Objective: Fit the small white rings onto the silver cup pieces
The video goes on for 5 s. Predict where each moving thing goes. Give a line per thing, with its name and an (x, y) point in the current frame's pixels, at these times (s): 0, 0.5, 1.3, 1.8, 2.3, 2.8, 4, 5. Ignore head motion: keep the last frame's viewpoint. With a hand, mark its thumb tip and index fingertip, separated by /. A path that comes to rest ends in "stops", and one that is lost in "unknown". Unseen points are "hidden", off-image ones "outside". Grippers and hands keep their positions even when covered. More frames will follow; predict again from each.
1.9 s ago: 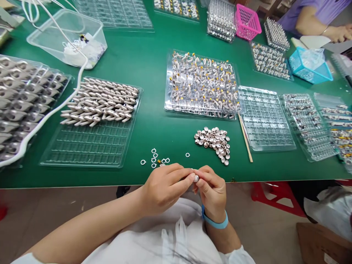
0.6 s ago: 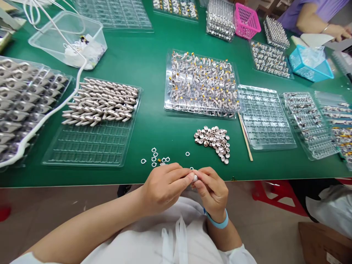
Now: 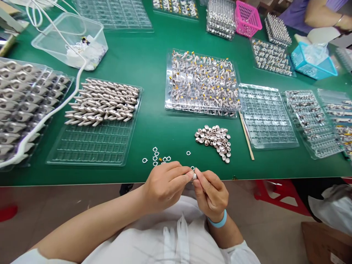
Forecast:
silver tapered shell piece: (194, 176) (195, 169) (197, 167) (194, 171) (193, 172) (194, 171) hidden (85, 123)
left hand: (187, 178)/(195, 178) (188, 173)/(200, 169) (191, 171)/(202, 167) (188, 174)/(198, 173) (187, 175)/(197, 173) (187, 175)/(197, 172) (183, 175)/(194, 172) (89, 128)/(89, 121)
right hand: (197, 182)/(197, 171) (196, 176)/(195, 165) (197, 173)/(192, 164) (195, 176)/(190, 168) (194, 177)/(188, 168) (195, 178)/(189, 170) (190, 176)/(185, 174) (200, 166)/(196, 155)

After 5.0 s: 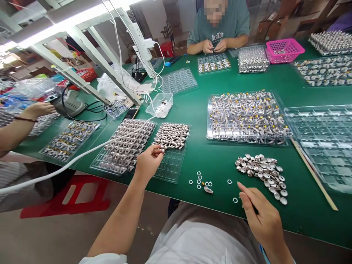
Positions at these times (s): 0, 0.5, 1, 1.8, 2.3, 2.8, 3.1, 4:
silver shell piece with orange tab: (208, 189) (208, 189) (208, 189) (208, 189) (208, 189) (218, 194) (231, 206) (243, 200)
left hand: (162, 152)/(162, 148) (166, 151)/(166, 152) (170, 150)/(162, 153) (217, 146)/(221, 143) (217, 150)/(217, 147) (216, 172)/(218, 170) (235, 199)/(238, 201) (241, 202)/(238, 201)
right hand: (244, 198)/(238, 183) (241, 198)/(235, 186) (244, 198)/(237, 188) (251, 193)/(245, 182) (231, 199)/(225, 193) (224, 198)/(220, 195) (239, 209)/(235, 202) (244, 210)/(245, 195)

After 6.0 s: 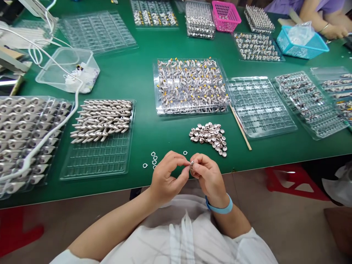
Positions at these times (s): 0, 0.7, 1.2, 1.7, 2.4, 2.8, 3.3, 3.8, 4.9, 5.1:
silver shell piece with orange tab: (192, 168) (191, 175) (196, 175) (204, 174) (203, 173) (191, 173) (187, 179) (191, 169) (192, 169) (195, 168)
small round silver cup: hidden hidden hidden hidden (194, 160) (192, 162) (190, 164) stops
small white ring: hidden (189, 168) (165, 152) hidden hidden hidden hidden hidden hidden hidden
left hand: (188, 166)/(190, 167) (185, 169)/(189, 172) (161, 151)/(166, 152) (195, 143)/(195, 140) (192, 163)/(195, 160) (188, 167)/(193, 163) (183, 173)/(193, 169) (190, 171)/(191, 166) (191, 171)/(194, 167) (191, 167)/(191, 163)
right hand: (193, 165)/(194, 168) (191, 171)/(194, 174) (198, 172)/(202, 177) (204, 171)/(208, 176) (205, 173)/(206, 178) (195, 177)/(193, 180) (193, 182)/(190, 186) (198, 169)/(199, 174) (193, 167)/(196, 168) (191, 171)/(192, 165)

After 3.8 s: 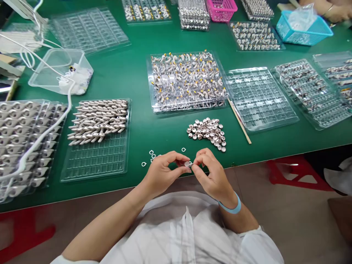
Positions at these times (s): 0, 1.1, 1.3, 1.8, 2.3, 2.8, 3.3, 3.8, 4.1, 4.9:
right hand: (196, 165)/(197, 170) (192, 163)/(194, 165) (190, 168)/(190, 161) (193, 165)/(192, 160) (191, 165)/(190, 162) (192, 165)/(191, 162) (191, 166)/(189, 162) (192, 165)/(191, 161) (194, 164)/(193, 160) (194, 168)/(194, 163)

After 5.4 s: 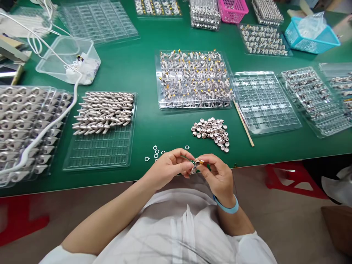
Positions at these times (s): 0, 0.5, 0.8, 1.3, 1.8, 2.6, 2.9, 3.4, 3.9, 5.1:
silver shell piece with orange tab: (196, 164) (195, 161) (195, 161) (191, 159) (194, 157) (192, 169) (192, 169) (192, 162) stops
small round silver cup: (194, 170) (193, 162) hidden hidden hidden (192, 173) (192, 172) hidden hidden hidden
left hand: (196, 164)/(194, 161) (196, 167)/(196, 159) (195, 166)/(195, 160) (191, 159)/(193, 157) (195, 159)/(197, 153) (192, 166)/(201, 164) (193, 166)/(200, 165) (191, 163)/(196, 160) stops

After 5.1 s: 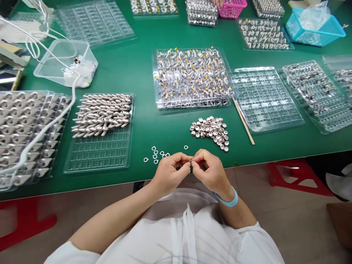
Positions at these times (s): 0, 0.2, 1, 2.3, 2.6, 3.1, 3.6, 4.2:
left hand: (192, 164)/(195, 162) (190, 155)/(192, 155) (194, 159)/(196, 160) (191, 162)/(191, 162) (192, 160)/(190, 164) (192, 159)/(188, 166) (193, 159)/(187, 167) (187, 164)/(196, 161)
right hand: (194, 162)/(195, 165) (193, 163)/(196, 160) (197, 162)/(193, 158) (195, 163)/(190, 159) (194, 164)/(189, 159) (193, 167)/(189, 158) (192, 169)/(187, 160) (194, 163)/(191, 159)

